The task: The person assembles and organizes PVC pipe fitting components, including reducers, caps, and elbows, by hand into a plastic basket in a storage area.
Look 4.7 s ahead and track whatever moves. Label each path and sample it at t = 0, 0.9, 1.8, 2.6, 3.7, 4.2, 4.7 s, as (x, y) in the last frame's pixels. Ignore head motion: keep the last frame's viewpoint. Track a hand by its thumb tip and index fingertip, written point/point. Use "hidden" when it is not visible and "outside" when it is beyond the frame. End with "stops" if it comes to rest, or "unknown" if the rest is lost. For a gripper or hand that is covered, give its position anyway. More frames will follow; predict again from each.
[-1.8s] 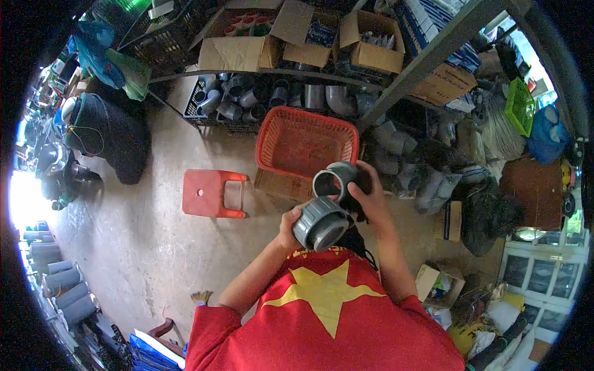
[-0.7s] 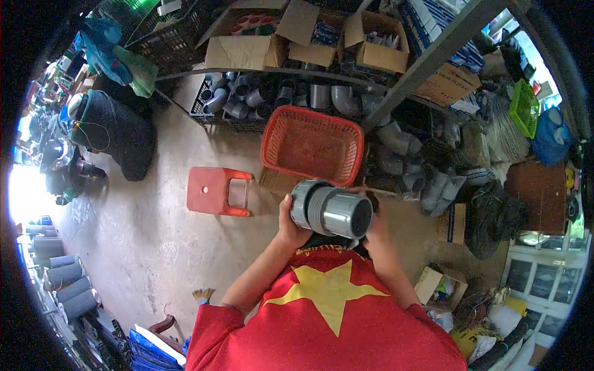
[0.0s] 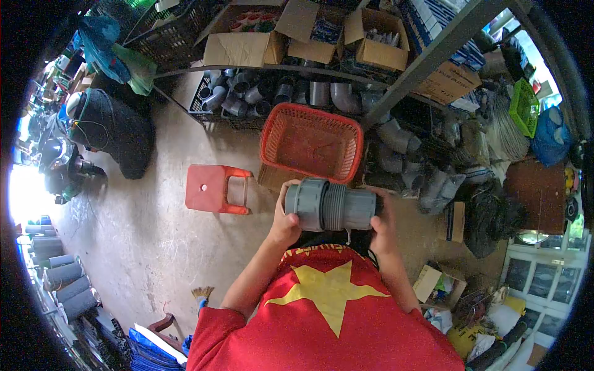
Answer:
gray PVC socket with union nut: (306, 205) (278, 174) (261, 174) (263, 182) (269, 192) (277, 199) (280, 185)
gray threaded PVC fitting: (351, 209) (350, 188) (311, 185) (330, 197) (326, 218) (345, 227) (327, 220)
black cloth: (364, 238) (341, 227) (349, 193) (343, 171) (356, 181) (368, 200) (360, 209)
left hand: (294, 217)/(301, 180) (238, 194)/(274, 160) (241, 197)/(279, 161) (257, 223)/(257, 149) (264, 235)/(258, 151) (271, 247)/(261, 147) (255, 215)/(279, 169)
right hand: (372, 220)/(369, 189) (385, 197)/(364, 178) (326, 215)/(339, 160) (341, 229)/(334, 178) (339, 253)/(330, 227) (341, 259)/(348, 202) (346, 253)/(327, 256)

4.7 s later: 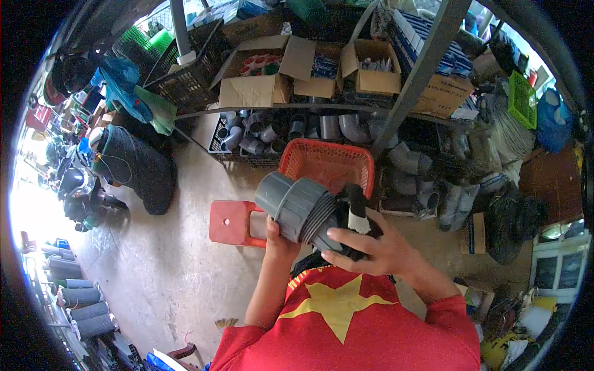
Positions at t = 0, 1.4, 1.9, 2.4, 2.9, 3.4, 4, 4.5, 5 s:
gray PVC socket with union nut: (290, 203) (299, 170) (321, 170) (296, 170) (297, 166) (302, 170) (291, 177) (288, 181) (300, 185)
gray threaded PVC fitting: (329, 227) (351, 195) (367, 186) (352, 187) (344, 185) (344, 195) (341, 196) (343, 190) (352, 201)
black cloth: (355, 215) (382, 182) (352, 229) (362, 202) (372, 171) (350, 235) (352, 236) (356, 228) (381, 208)
left hand: (269, 226)/(290, 192) (294, 187)/(284, 155) (325, 199)/(291, 143) (289, 194)/(286, 161) (290, 178)/(288, 160) (301, 202)/(267, 139) (282, 206)/(272, 148) (267, 201)/(287, 166) (280, 200)/(299, 174)
right hand: (348, 256)/(329, 257) (356, 221)/(361, 187) (387, 181)/(362, 174) (353, 214)/(363, 170) (363, 203)/(353, 173) (353, 188)/(340, 183) (348, 211)/(339, 192) (346, 216)/(342, 198) (343, 227)/(364, 177)

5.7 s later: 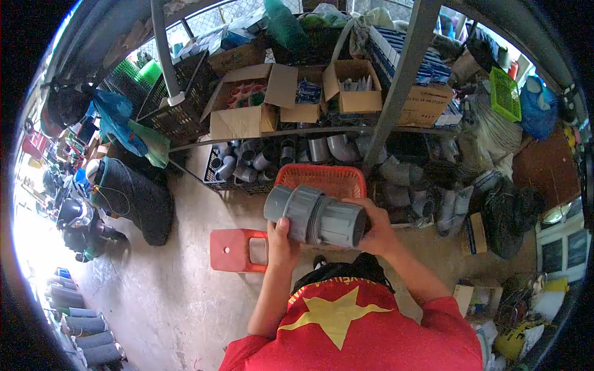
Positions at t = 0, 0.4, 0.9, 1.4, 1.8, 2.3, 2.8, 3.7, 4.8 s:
gray PVC socket with union nut: (292, 211) (291, 208) (292, 211) (294, 220) (300, 221) (292, 230) (285, 226) (286, 220) (287, 221)
gray threaded PVC fitting: (338, 224) (338, 220) (338, 221) (342, 227) (343, 227) (337, 248) (333, 243) (330, 232) (330, 231)
black cloth: (367, 224) (358, 237) (349, 250) (354, 264) (340, 262) (342, 278) (358, 246) (337, 262) (347, 262)
left hand: (279, 216)/(285, 202) (283, 224)/(281, 198) (285, 230)/(272, 201) (299, 250)/(250, 190) (301, 249)/(258, 190) (283, 259)/(266, 187) (274, 252)/(259, 198) (276, 244)/(259, 199) (283, 246)/(261, 195)
right hand: (339, 243)/(343, 200) (326, 245)/(346, 204) (338, 244)/(343, 218) (355, 208)/(334, 221) (361, 215)/(333, 218) (345, 271)/(333, 237) (336, 267)/(350, 219) (334, 256)/(346, 213) (340, 238)/(340, 221)

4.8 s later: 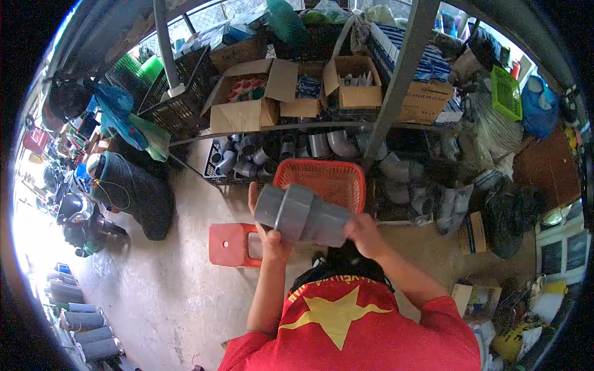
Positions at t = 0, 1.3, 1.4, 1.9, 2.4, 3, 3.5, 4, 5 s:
gray PVC socket with union nut: (283, 211) (290, 208) (292, 207) (293, 208) (296, 205) (302, 205) (296, 200) (297, 202) (299, 191)
black cloth: (343, 255) (348, 242) (355, 233) (356, 230) (357, 224) (352, 233) (344, 229) (341, 231) (346, 228)
left hand: (278, 234)/(258, 185) (276, 224)/(272, 198) (279, 223)/(272, 197) (283, 220)/(271, 197) (289, 217)/(276, 190) (293, 220)/(273, 187) (288, 214)/(268, 183) (289, 214)/(271, 187) (305, 212)/(290, 184)
right hand: (337, 230)/(337, 214) (343, 232)/(355, 201) (333, 247)/(352, 204) (336, 246)/(355, 204) (337, 241)/(352, 198) (333, 238)/(345, 202) (323, 236)/(341, 197) stops

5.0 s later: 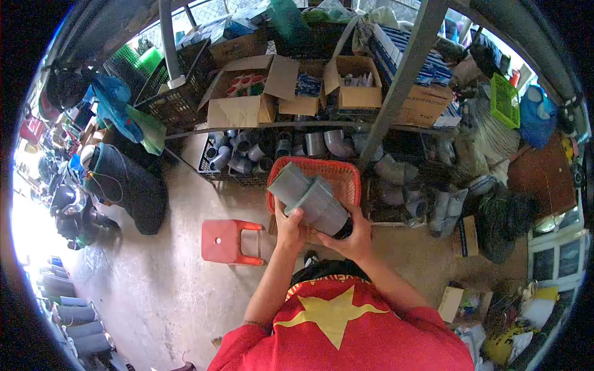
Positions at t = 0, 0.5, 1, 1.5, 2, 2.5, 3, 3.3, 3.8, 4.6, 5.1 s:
gray PVC socket with union nut: (298, 190) (331, 208) (349, 228) (359, 234) (445, 241) (478, 265) (473, 271) (472, 268) (480, 259) (468, 257) (486, 263)
black cloth: (344, 229) (372, 234) (379, 234) (393, 247) (456, 233) hidden hidden hidden hidden hidden hidden
left hand: (304, 211)/(288, 182) (347, 245)/(323, 189) (358, 265)/(341, 197) (361, 274)/(359, 204) (443, 276)/(443, 216) (477, 287)/(484, 239) (472, 287)/(479, 253) (473, 281)/(477, 249) (482, 272)/(479, 238) (472, 267)/(472, 245) (484, 279)/(493, 245)
right hand: (321, 235)/(342, 201) (320, 248)/(332, 205) (336, 254)/(342, 209) (434, 227)/(413, 217) (493, 227)/(478, 213) (442, 295)/(445, 256) (436, 292)/(450, 257) (435, 290)/(450, 256) (443, 286)/(455, 253) (437, 265)/(449, 245) (451, 290)/(455, 257)

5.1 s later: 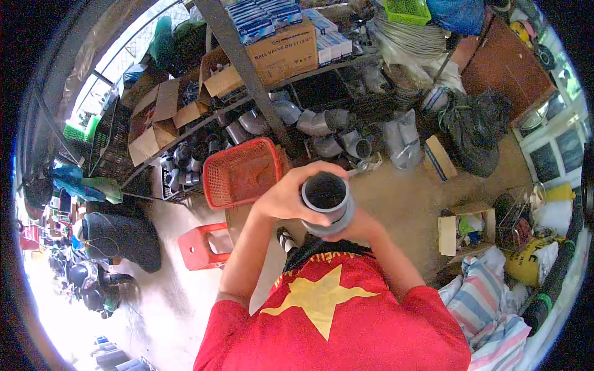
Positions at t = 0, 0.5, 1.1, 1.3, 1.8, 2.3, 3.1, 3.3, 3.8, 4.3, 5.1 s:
gray PVC socket with union nut: (327, 199) (326, 187) (321, 183) (326, 181) (330, 205) (332, 216) (344, 234) (336, 237) (305, 210) (273, 225) hidden
gray threaded PVC fitting: hidden hidden hidden hidden hidden hidden hidden hidden (322, 222) (285, 233) hidden
left hand: (328, 223)/(341, 168) (341, 194)/(313, 161) (301, 192)/(302, 135) (343, 203)/(308, 148) (330, 245)/(317, 168) (349, 236)/(329, 186) (359, 251)/(339, 207) (351, 255)/(334, 210) (313, 236)/(306, 201) (284, 237)/(279, 223) (304, 210)/(309, 211)
right hand: (323, 241)/(317, 198) (318, 217)/(332, 178) (313, 233)/(325, 183) (315, 225)/(333, 181) (319, 233)/(336, 185) (324, 222)/(339, 190) (331, 237)/(335, 204) (327, 242)/(332, 203) (306, 237)/(321, 207) (332, 237)/(339, 233) (320, 218)/(324, 218)

